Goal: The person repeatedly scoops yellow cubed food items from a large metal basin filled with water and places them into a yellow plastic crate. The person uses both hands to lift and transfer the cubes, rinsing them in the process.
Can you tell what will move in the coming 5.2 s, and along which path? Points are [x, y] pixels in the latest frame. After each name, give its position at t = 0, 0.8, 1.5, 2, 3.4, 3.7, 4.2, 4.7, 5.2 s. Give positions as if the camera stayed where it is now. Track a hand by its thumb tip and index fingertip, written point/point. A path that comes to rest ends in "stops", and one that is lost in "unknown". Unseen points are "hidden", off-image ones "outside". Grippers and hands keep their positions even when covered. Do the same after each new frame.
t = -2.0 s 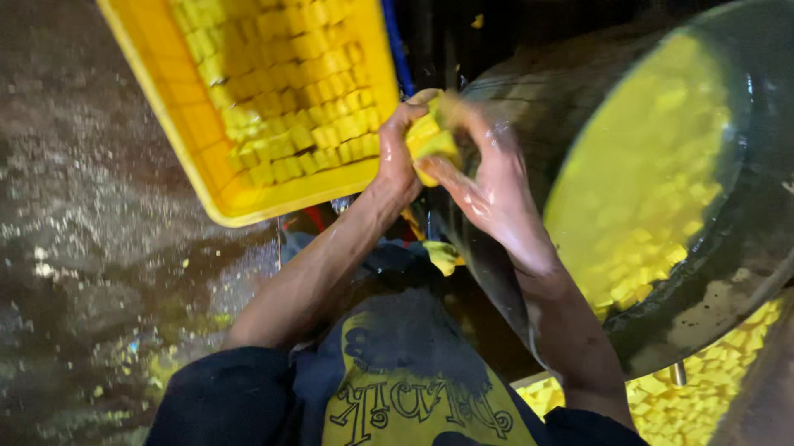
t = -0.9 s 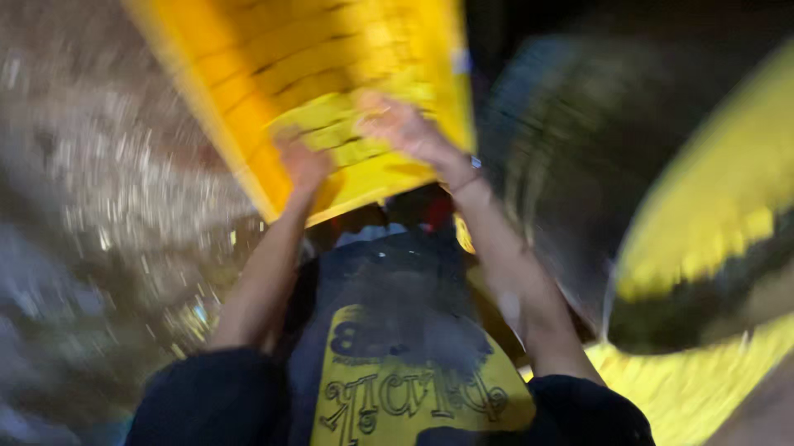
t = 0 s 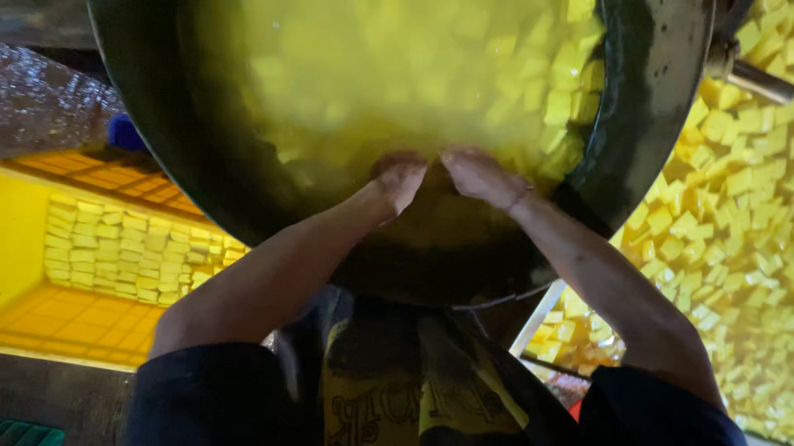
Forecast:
stack of yellow tofu cubes: hidden [424, 73] [420, 12] outside [204, 224] [184, 232] [217, 234] hidden hidden
left hand: [414, 180]/[420, 162] [446, 78]/[451, 41] outside outside [163, 221]/[187, 181] [196, 233]/[212, 212] [238, 247]/[203, 237] [281, 130]/[262, 94] [391, 112]/[392, 89]
right hand: [457, 165]/[450, 163] outside [407, 1]/outside unknown

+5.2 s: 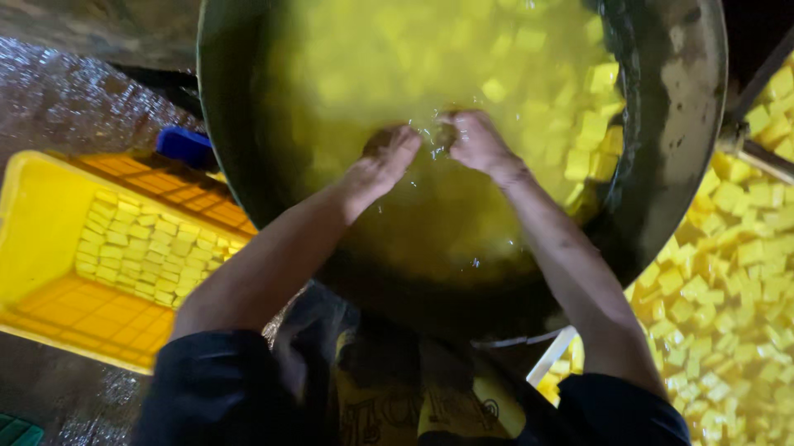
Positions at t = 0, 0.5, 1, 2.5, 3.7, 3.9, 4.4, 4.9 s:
stack of yellow tofu cubes: hidden hidden [410, 61] [399, 50] [185, 102] [183, 148] [225, 268] [174, 319]
left hand: [410, 159]/[413, 139] [398, 51]/[392, 26] [427, 52]/[422, 30] [385, 15]/[394, 3] [121, 89]/[136, 55] [138, 149]/[141, 111] [185, 256]/[214, 221] [226, 299]/[212, 294]
right hand: [442, 130]/[433, 118] [421, 17]/[419, 12] [480, 44]/[467, 39] [452, 38]/[453, 29] [317, 112]/[305, 96] [288, 171]/[272, 149] [222, 308]/[182, 282] [162, 338]/[153, 293]

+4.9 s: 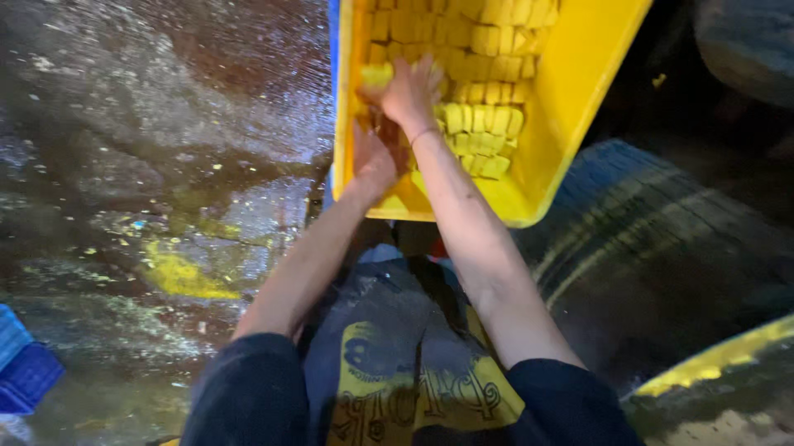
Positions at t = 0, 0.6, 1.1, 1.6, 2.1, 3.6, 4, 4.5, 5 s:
stack of yellow tofu cubes: hidden hidden hidden [731, 296] hidden outside outside outside [749, 222]
left hand: [424, 135]/[406, 99] [543, 107]/[526, 45] [689, 253]/[694, 232] [691, 245]/[700, 233] outside outside outside outside [750, 190]/[777, 181]
right hand: [351, 71]/[406, 29] [592, 303]/[606, 251] [662, 256]/[681, 250] [736, 294]/[743, 279] outside [730, 244]/[755, 225] [658, 248]/[677, 239] [678, 209]/[710, 192] outside

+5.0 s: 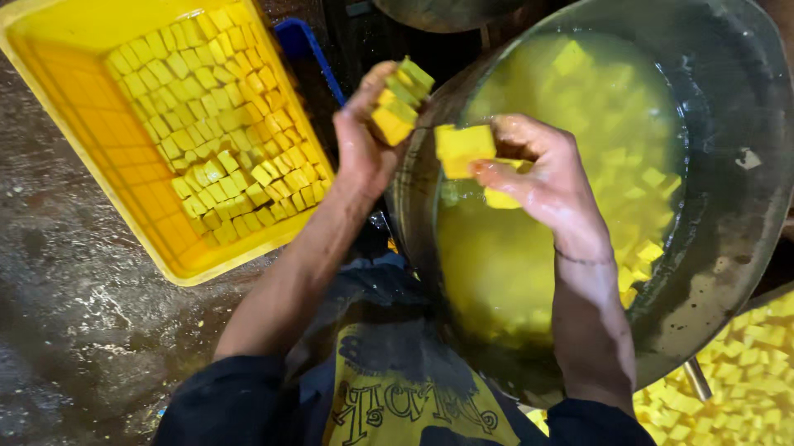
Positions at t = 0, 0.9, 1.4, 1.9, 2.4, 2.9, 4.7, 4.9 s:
stack of yellow tofu cubes: [401, 102] [270, 144] [255, 149] hidden hidden hidden hidden hidden
left hand: [376, 82]/[393, 65] [229, 137]/[280, 116] [253, 176]/[236, 134] [327, 90]/[287, 39] [440, 320]/[457, 318] [515, 229]/[528, 216] unknown
right hand: [479, 165]/[476, 138] [263, 144]/[269, 142] [211, 141]/[244, 116] [405, 290]/[416, 255] [501, 319]/[500, 306] [595, 191]/[613, 200] [536, 198]/[538, 189] [516, 185]/[518, 166]

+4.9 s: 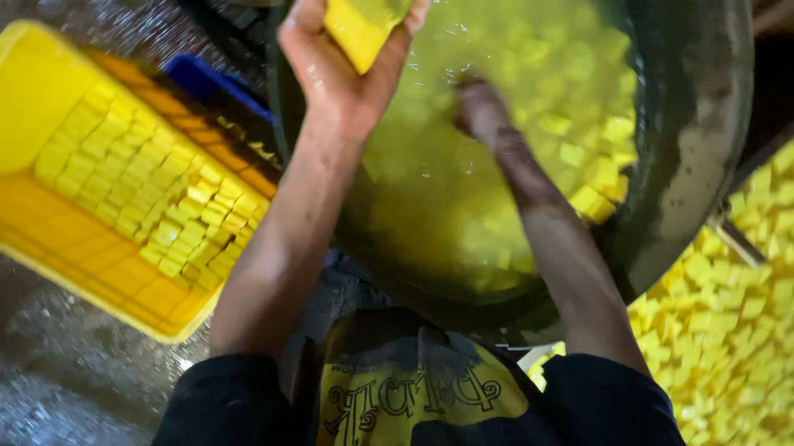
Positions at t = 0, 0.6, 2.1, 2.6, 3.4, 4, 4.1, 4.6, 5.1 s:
stack of yellow tofu cubes: [365, 25] [226, 151] hidden hidden hidden hidden hidden hidden hidden
stack of yellow tofu cubes: hidden hidden hidden hidden hidden [525, 121] [515, 124] [498, 92] [479, 62]
left hand: outside [208, 137]/[224, 104] [150, 175]/[76, 173] [458, 260]/[468, 253] [501, 176]/[493, 179] [522, 87]/[530, 91] [515, 87]/[527, 89] [474, 63]/[500, 60] [445, 26]/[468, 18]
right hand: [450, 106]/[443, 85] [229, 187]/[226, 154] [160, 272]/[161, 239] [512, 217]/[525, 201] [553, 83]/[562, 77] [539, 131]/[545, 115] [521, 134]/[527, 122] [519, 135]/[538, 117] [483, 176]/[489, 160]

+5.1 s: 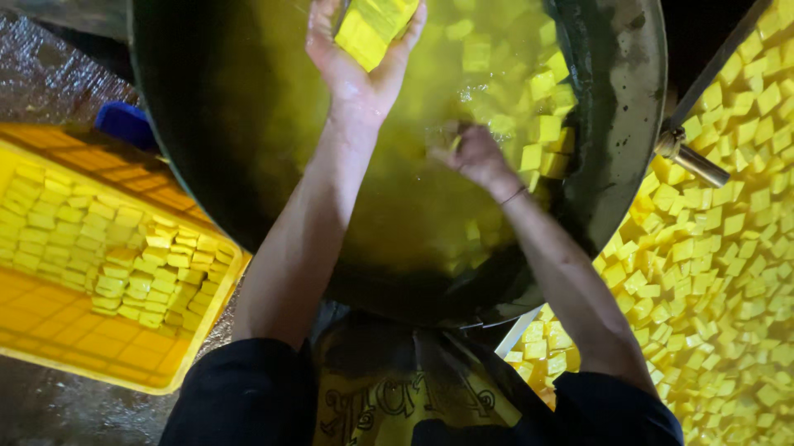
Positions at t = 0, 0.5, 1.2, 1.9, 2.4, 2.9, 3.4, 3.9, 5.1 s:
stack of yellow tofu cubes: [375, 27] [110, 122] [160, 241] [86, 232] [97, 231] hidden hidden hidden hidden
left hand: outside [35, 117]/[62, 77] [162, 221]/[179, 187] [198, 227]/[169, 218] [185, 242]/[145, 227] [336, 174]/[331, 155] [442, 207]/[451, 198] [492, 153]/[504, 141] [422, 53]/[445, 51]
right hand: [429, 148]/[432, 130] [399, 161]/[394, 143] [144, 270]/[95, 207] [79, 254]/[80, 210] [108, 235]/[114, 208] [446, 218]/[462, 198] [463, 214]/[461, 192] [486, 52]/[479, 23] [472, 86]/[462, 59]

